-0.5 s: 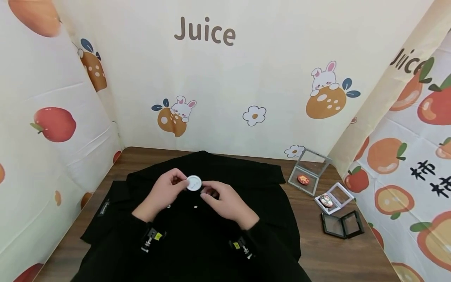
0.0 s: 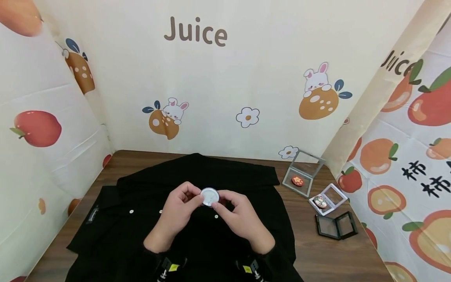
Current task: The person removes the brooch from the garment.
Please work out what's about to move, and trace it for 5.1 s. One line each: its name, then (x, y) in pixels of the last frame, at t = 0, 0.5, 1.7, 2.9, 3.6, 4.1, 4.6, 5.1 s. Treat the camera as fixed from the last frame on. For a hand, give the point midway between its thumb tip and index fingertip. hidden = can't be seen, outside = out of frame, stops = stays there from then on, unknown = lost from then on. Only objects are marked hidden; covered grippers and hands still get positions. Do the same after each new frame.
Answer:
round brooch with white back and colorful front: (209, 197) (214, 202) (217, 202) (216, 202) (215, 211) (218, 219) (220, 219) (227, 220)
left hand: (202, 197) (206, 204) (209, 205) (208, 205) (208, 211) (210, 218) (202, 227) (190, 235)
right hand: (211, 202) (215, 204) (218, 205) (216, 204) (217, 214) (216, 219) (216, 219) (223, 225)

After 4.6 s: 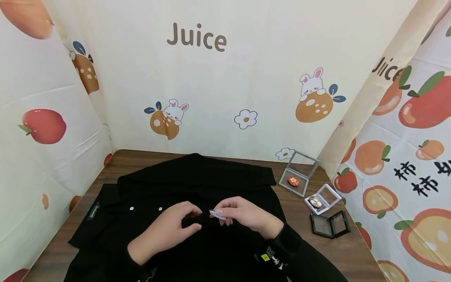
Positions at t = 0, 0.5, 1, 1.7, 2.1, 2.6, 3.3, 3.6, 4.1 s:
round brooch with white back and colorful front: (218, 215) (224, 216) (251, 211) (310, 211) (319, 217) (318, 222) hidden hidden hidden
left hand: (201, 222) (189, 231) stops
right hand: (214, 215) (221, 221) (248, 215) (310, 214) (322, 226) (323, 228) (322, 227) (321, 225) (322, 222)

